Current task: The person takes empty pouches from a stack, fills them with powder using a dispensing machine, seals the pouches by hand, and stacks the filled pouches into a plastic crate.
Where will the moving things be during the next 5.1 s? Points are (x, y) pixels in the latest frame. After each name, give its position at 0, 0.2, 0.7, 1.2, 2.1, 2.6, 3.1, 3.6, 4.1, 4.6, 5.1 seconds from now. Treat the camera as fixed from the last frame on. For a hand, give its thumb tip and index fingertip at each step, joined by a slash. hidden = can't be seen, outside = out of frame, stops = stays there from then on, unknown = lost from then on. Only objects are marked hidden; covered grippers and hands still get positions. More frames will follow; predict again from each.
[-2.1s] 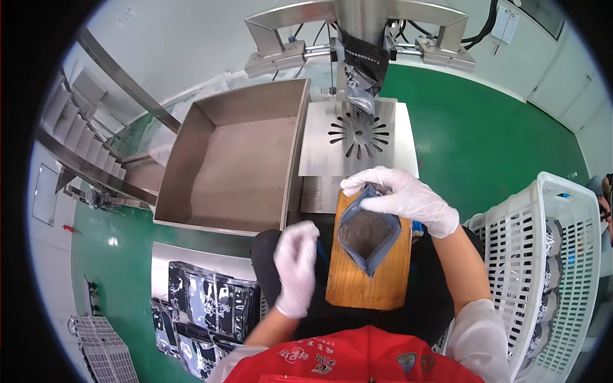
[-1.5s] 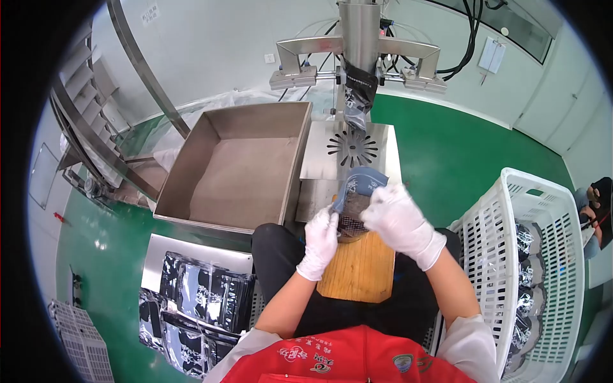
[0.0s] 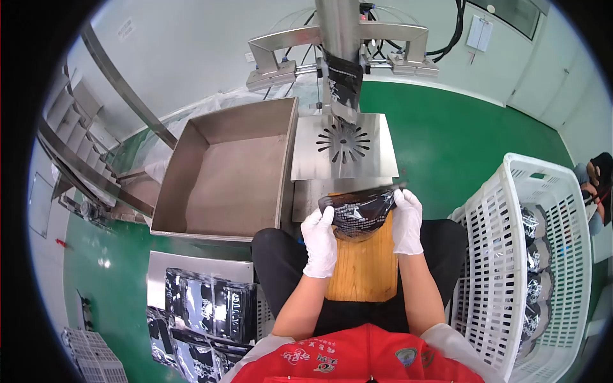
black printed stand-up pouch: (360, 211) (358, 205) (358, 221) (360, 220) (370, 233) (374, 247) (381, 280) hidden (523, 358) (533, 342) hidden
black printed stand-up pouch: (211, 305) (211, 305) (211, 305) (211, 305) (211, 305) hidden hidden hidden hidden hidden (190, 317)
left hand: (331, 209)/(336, 202) (333, 221)/(337, 211) (369, 179)/(374, 185) (371, 199)/(370, 202) (338, 220)/(338, 222) (332, 219)/(331, 222) (320, 224)/(324, 231) (336, 236)/(333, 257) (344, 246)/(336, 266) (307, 242)/(307, 261) (237, 300)/(210, 299)
right hand: (397, 190)/(395, 195) (396, 181)/(391, 184) (382, 177)/(382, 188) (379, 178)/(381, 185) (393, 201)/(394, 191) (401, 245)/(403, 237) (425, 295)/(436, 299) unknown

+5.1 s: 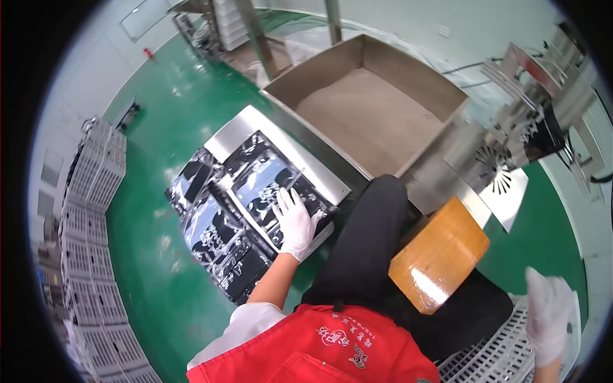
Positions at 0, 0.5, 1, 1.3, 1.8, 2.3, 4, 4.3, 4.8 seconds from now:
black printed stand-up pouch: (271, 191) (272, 187) (463, 213) (496, 233) (486, 222) (502, 244) (507, 229) (502, 234) (539, 214)
left hand: (318, 210)/(294, 189) (298, 221)/(297, 221) (479, 236)/(477, 238) (503, 260)/(500, 258) (481, 240)/(474, 239) (473, 307)/(470, 302) (461, 131)/(462, 151) (457, 159)/(454, 167) (491, 106)/(487, 115)
right hand: (536, 298)/(537, 276) (419, 236)/(412, 222) (474, 255)/(487, 222) (497, 265)/(500, 249) (502, 239)/(510, 227) (470, 254)/(479, 234) (512, 287)/(516, 271) (502, 295)/(505, 287) (564, 233)/(554, 245)

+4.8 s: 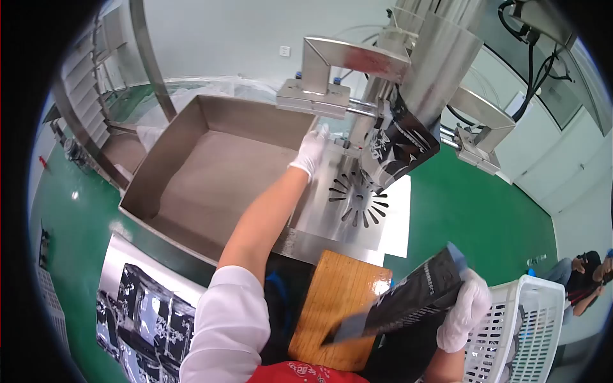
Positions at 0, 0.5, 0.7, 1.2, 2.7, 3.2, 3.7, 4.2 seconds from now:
black printed stand-up pouch: (397, 148) (376, 179) (367, 163) (369, 160) (353, 318) (349, 321) stops
black printed stand-up pouch: (407, 300) (396, 270) (386, 260) (380, 267) (412, 378) (443, 286) (399, 272) (395, 215)
left hand: (325, 128)/(326, 140) (371, 192)/(371, 168) (369, 183)/(367, 167) (371, 192)/(360, 165) (326, 311)/(334, 307) (365, 296)/(373, 297) (374, 262)/(394, 243) (387, 160)/(386, 156)
right hand: (468, 280)/(459, 291) (389, 188)/(401, 180) (386, 184)/(390, 172) (374, 197)/(383, 197) (405, 344)/(408, 334) (460, 219)/(441, 205) (418, 204)/(390, 191) (445, 165)/(439, 149)

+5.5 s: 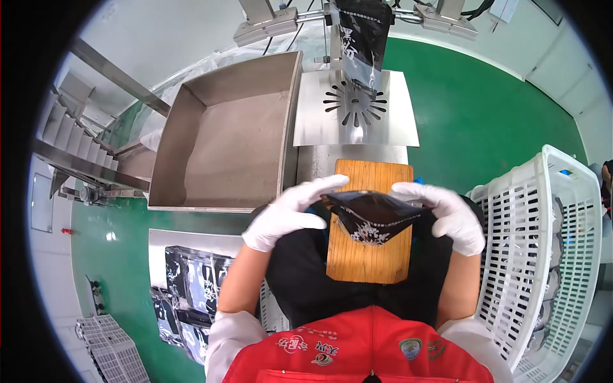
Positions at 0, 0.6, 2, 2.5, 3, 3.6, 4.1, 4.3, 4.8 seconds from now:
black printed stand-up pouch: (372, 217) (375, 208) (383, 212) (383, 210) (383, 219) (386, 235) (381, 227) (382, 227) (398, 213)
left hand: (330, 221)/(343, 175) (356, 209)/(360, 197) (389, 208)/(380, 202) (351, 217)/(350, 215) (351, 209)/(358, 203) (361, 208)/(359, 214) (351, 196)/(353, 199) (347, 204)/(349, 207) (397, 222)/(385, 214)
right hand: (431, 228)/(399, 186) (403, 198)/(402, 190) (424, 178)/(420, 177) (428, 185)/(423, 185) (427, 209)/(425, 201) (389, 234)/(396, 224) (424, 247)/(433, 249) (429, 241)/(429, 240) (447, 192)/(455, 195)

